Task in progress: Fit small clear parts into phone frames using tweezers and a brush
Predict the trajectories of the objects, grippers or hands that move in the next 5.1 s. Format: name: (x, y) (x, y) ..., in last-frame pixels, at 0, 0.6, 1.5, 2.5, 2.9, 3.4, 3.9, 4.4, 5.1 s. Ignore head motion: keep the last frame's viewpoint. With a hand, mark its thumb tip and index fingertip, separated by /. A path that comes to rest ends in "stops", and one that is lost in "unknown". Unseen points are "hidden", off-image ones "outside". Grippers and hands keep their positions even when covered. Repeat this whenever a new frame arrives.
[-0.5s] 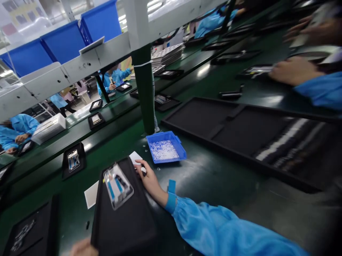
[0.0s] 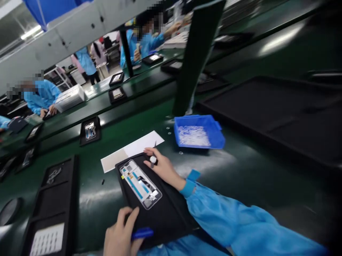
blue-handled brush: hidden (146, 232) (99, 183) (115, 176) (101, 186) (106, 192) (108, 191) (116, 202) (104, 185)
black tweezers with white wrap: (153, 157) (153, 161) (144, 156) (141, 176) (141, 177) (140, 178) (141, 175) (142, 170) (181, 141)
right hand: (145, 162)/(144, 151) (146, 165)/(143, 154) (137, 159)/(135, 152) (131, 176)/(127, 172) (131, 176)/(126, 172) (131, 178)/(125, 175) (130, 177)/(128, 170) (133, 172)/(131, 166) (167, 142)/(170, 137)

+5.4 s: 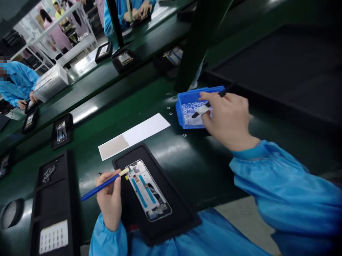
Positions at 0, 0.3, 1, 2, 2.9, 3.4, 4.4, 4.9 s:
blue-handled brush: (105, 185) (117, 174) (126, 170) (142, 177) (146, 177) (133, 160) (120, 152) (132, 158)
black tweezers with white wrap: (207, 106) (149, 155) (146, 159) (152, 154) (161, 142) (143, 134) (152, 148) (150, 154)
left hand: (116, 177)/(111, 176) (124, 170)/(125, 169) (131, 166)/(132, 163) (131, 175)/(135, 166) (133, 173)/(136, 166) (129, 160)/(129, 151) (124, 152)/(126, 151) (134, 161)/(134, 164)
right hand: (200, 110)/(191, 105) (149, 154)/(141, 156) (144, 160)/(139, 162) (146, 152)/(141, 154) (151, 140)/(148, 142) (135, 136)/(136, 139) (139, 146)/(147, 150) (140, 156)/(146, 160)

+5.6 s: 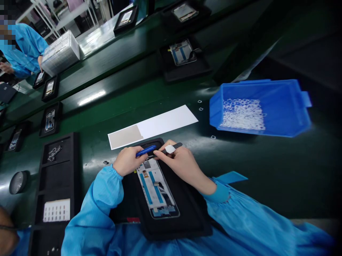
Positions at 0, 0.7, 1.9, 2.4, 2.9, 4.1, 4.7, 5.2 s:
blue-handled brush: (145, 151) (149, 154) (131, 183) (103, 156) (81, 135) (141, 94) (129, 90) (122, 90)
black tweezers with white wrap: (168, 150) (169, 153) hidden hidden hidden (158, 133) (182, 118) (185, 117)
black tray with phone frame: (162, 190) (162, 190) (143, 167) (119, 138) (96, 110) (79, 112) stops
black tray with phone frame: (184, 58) (184, 58) (184, 58) (184, 58) (184, 58) (172, 77) (158, 81) (161, 79)
left hand: (146, 155)/(144, 159) (146, 157)/(145, 156) (136, 187)/(128, 175) unknown

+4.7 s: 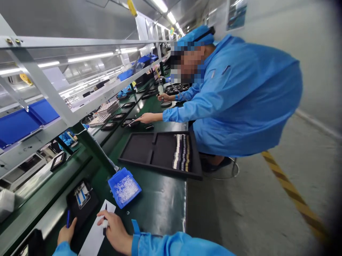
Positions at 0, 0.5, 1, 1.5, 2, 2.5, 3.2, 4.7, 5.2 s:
blue-handled brush: (68, 219) (55, 230) outside outside outside outside outside outside outside
black tweezers with white wrap: (105, 221) (106, 219) (112, 220) outside outside outside outside outside outside
black tray with phone frame: (83, 202) (76, 208) outside outside stops
left hand: (75, 216)/(75, 226) (68, 218)/(66, 230) outside outside outside outside outside outside outside
right hand: (110, 229)/(97, 217) (110, 229)/(98, 216) (105, 220)/(103, 215) outside outside outside outside outside outside

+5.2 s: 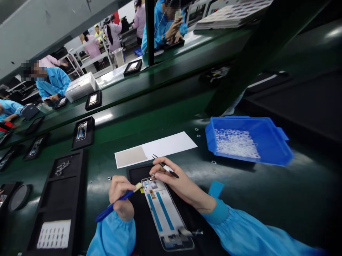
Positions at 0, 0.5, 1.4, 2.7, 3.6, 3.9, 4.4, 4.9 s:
blue-handled brush: (119, 202) (123, 184) (122, 183) (121, 174) (145, 179) (145, 178) (151, 184) (157, 186)
black tweezers with white wrap: (166, 168) (165, 170) (166, 171) (246, 136) (168, 174) stops
left hand: (116, 208)/(135, 190) (132, 180)/(131, 179) (133, 178)/(131, 179) (130, 172)/(126, 172) (153, 178)/(154, 176) (153, 177)/(154, 176) (158, 180)/(159, 178) (159, 180)/(161, 180)
right hand: (154, 174)/(154, 166) (151, 175)/(152, 168) (150, 175)/(152, 167) (227, 136)/(224, 130) (171, 175)/(159, 173) stops

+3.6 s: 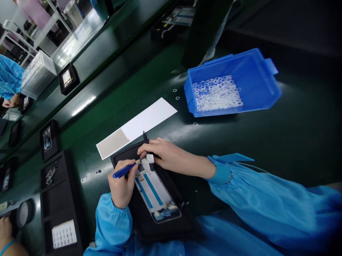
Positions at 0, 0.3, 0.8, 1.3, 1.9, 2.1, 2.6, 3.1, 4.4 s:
blue-handled brush: (126, 169) (126, 168) (133, 172) (139, 172) (146, 177) (148, 176) (141, 165) (135, 151) (138, 155)
black tweezers with white wrap: (149, 154) (149, 154) (150, 154) (150, 154) (151, 150) (161, 141) (150, 130) (138, 130) (158, 150)
left hand: (134, 165)/(135, 163) (134, 164)/(135, 162) (139, 165)/(140, 163) (140, 164)/(142, 164) (132, 173)/(137, 165) (133, 172)/(138, 162) (130, 163)/(132, 153) (130, 154)/(130, 144) (137, 159)/(139, 160)
right hand: (152, 153)/(139, 157) (152, 154)/(140, 157) (152, 154)/(140, 157) (151, 156)/(141, 158) (147, 149)/(138, 150) (149, 140)/(139, 138) (138, 134)/(139, 136) (131, 133)/(136, 133) (144, 153)/(152, 157)

